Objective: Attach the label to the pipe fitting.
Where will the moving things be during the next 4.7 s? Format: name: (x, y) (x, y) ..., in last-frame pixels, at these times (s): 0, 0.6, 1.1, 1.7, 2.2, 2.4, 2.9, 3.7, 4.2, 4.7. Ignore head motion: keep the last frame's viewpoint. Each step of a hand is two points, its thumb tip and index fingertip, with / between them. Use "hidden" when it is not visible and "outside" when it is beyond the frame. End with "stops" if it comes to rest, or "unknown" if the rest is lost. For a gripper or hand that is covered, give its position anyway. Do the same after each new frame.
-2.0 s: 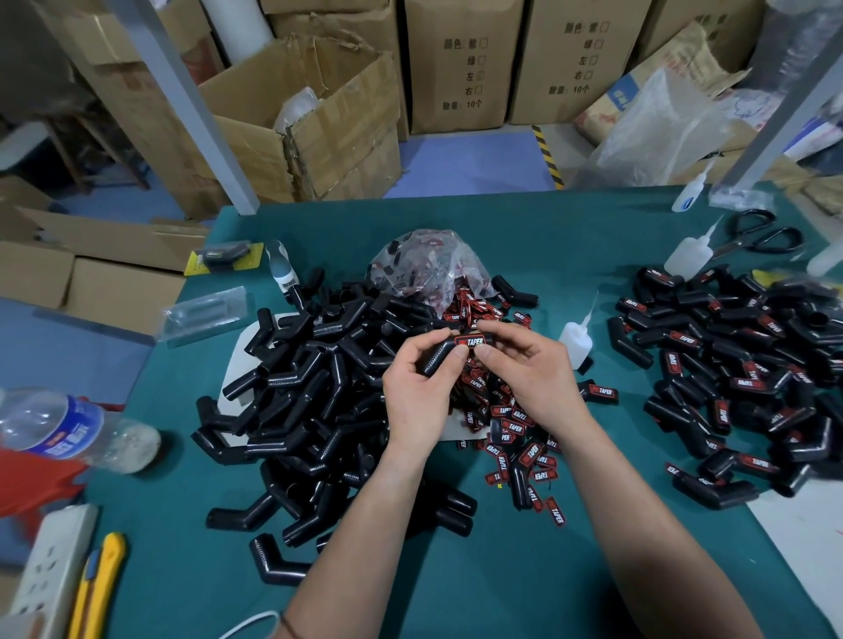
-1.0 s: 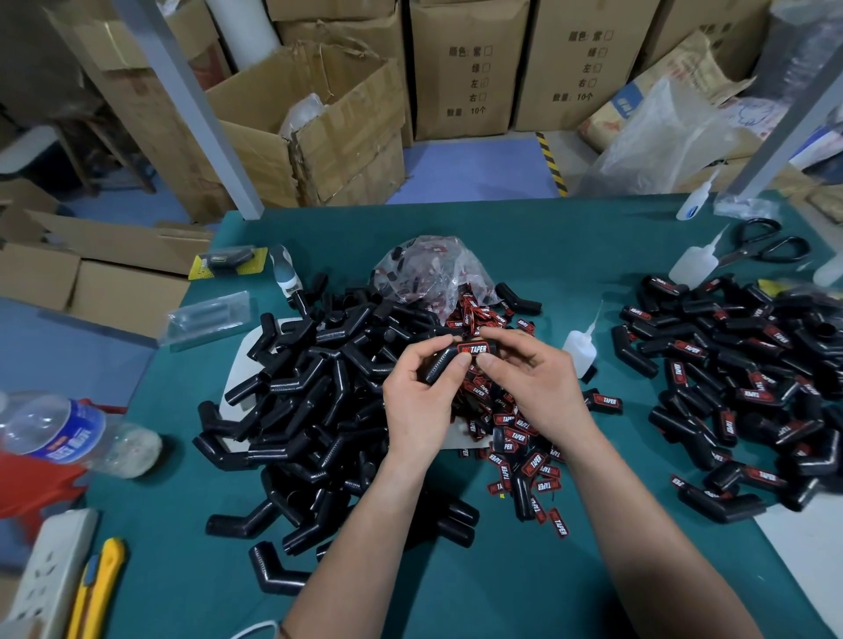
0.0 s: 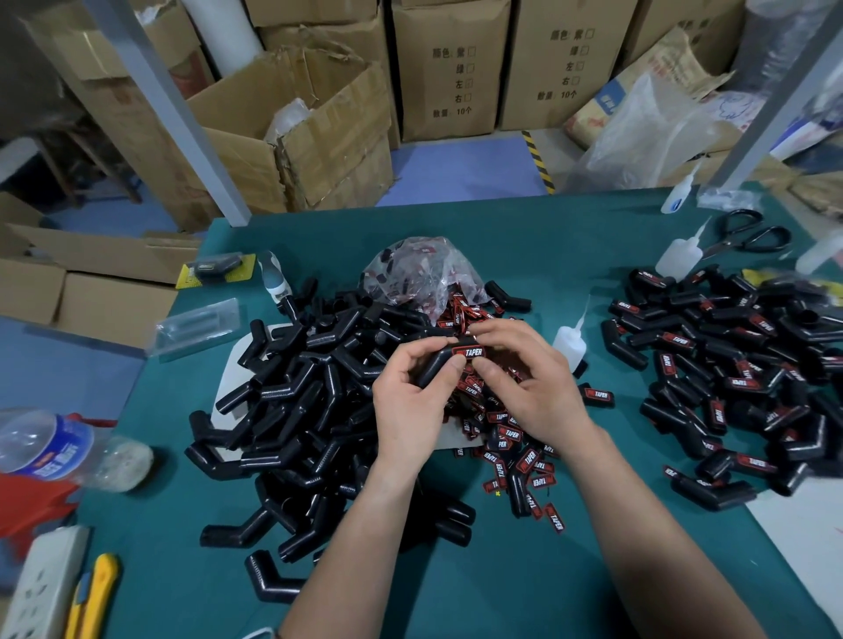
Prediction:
left hand: (458, 358)/(447, 339) (456, 358)/(447, 336) (455, 359)/(455, 347) (453, 366)/(453, 354) (455, 368)/(458, 356) (454, 366)/(459, 355) (451, 365)/(457, 353) (450, 360)/(450, 331) (450, 358)/(455, 343) (466, 370)/(457, 335)

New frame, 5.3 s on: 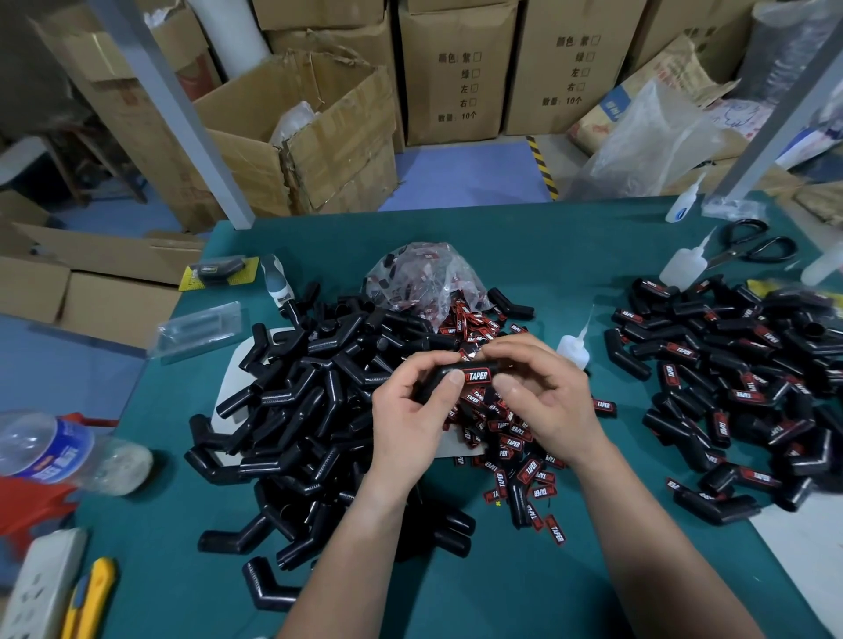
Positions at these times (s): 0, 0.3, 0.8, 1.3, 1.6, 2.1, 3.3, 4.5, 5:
black elbow pipe fitting with red label: (458, 373) (459, 374) (459, 376) (460, 364) (465, 369) (467, 364) (470, 359) (483, 356) (501, 349)
left hand: (457, 368)/(460, 351) (456, 374)/(460, 359) (455, 373)/(460, 356) (464, 376)/(444, 340) (472, 384)/(455, 341) (469, 379)/(448, 336) (461, 373)/(449, 341) (464, 391)/(472, 372) (472, 376)/(468, 355)
right hand: (494, 374)/(481, 353) (481, 377)/(480, 355) (480, 378)/(481, 357) (488, 374)/(489, 356) (480, 373)/(478, 353) (482, 370)/(478, 366) (483, 361)/(478, 356) (484, 369)/(491, 320) (499, 357)/(518, 309)

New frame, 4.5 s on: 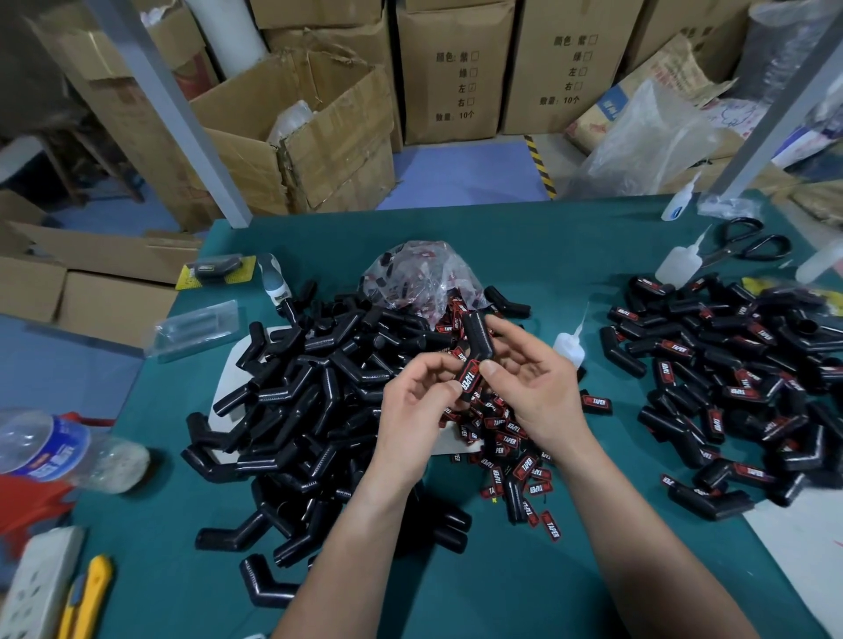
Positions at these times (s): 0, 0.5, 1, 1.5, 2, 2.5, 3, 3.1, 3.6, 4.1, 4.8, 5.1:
black elbow pipe fitting with red label: (478, 353) (496, 345) (490, 350) (491, 352) (489, 352) (487, 352) (486, 351) (485, 345) (539, 374) hidden hidden hidden
plain black elbow pipe fitting: hidden hidden hidden hidden hidden hidden hidden hidden (424, 372) (425, 367) (445, 342) (427, 343)
white glue bottle with needle nozzle: (568, 350) (568, 350) (568, 350) (568, 350) (568, 350) (568, 350) (568, 350) (568, 350) (568, 350) (568, 350) (522, 355) (529, 345)
left hand: (459, 387)/(468, 369) (467, 373)/(463, 352) (463, 379)/(459, 362) (457, 380)/(471, 352) (457, 379)/(472, 349) (457, 379)/(470, 350) (458, 378)/(471, 350) (464, 378)/(468, 336) (410, 374)/(416, 351) (424, 396)/(430, 356) (445, 353)/(445, 323) (431, 358)/(432, 322)
right hand: (480, 365)/(486, 317) (494, 353)/(513, 306) (487, 361)/(511, 310) (483, 365)/(506, 314) (482, 362)/(504, 311) (482, 365)/(501, 313) (489, 355)/(499, 310) (517, 335)/(497, 308) (538, 385)/(538, 379) (570, 339)/(603, 350) (516, 364)/(530, 334) (521, 361)/(539, 317)

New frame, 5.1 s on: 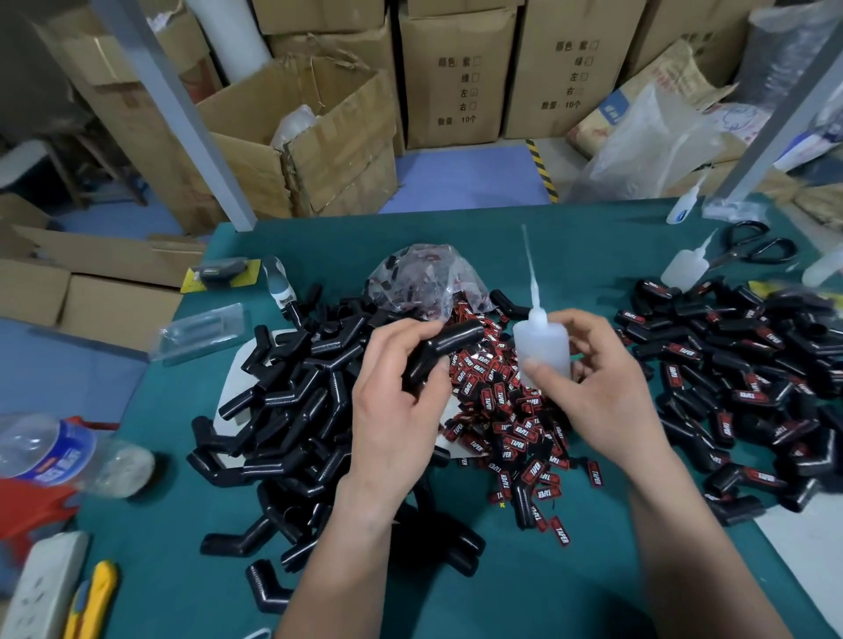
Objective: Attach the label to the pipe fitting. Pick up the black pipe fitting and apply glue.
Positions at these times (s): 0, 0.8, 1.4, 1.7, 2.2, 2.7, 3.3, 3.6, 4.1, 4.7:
plain black elbow pipe fitting: (437, 347) (449, 354) (449, 357) (461, 368) (457, 367) stops
white glue bottle with needle nozzle: (541, 348) (571, 332) (571, 348) (569, 351) stops
left hand: (441, 361)/(442, 325) (449, 367)/(446, 338) (447, 367)/(444, 341) (454, 378)/(452, 353) (445, 377)/(443, 354) stops
right hand: (531, 364)/(550, 320) (565, 330)/(571, 327) (574, 345)/(566, 347) (573, 347)/(567, 348) (568, 350)/(562, 355) stops

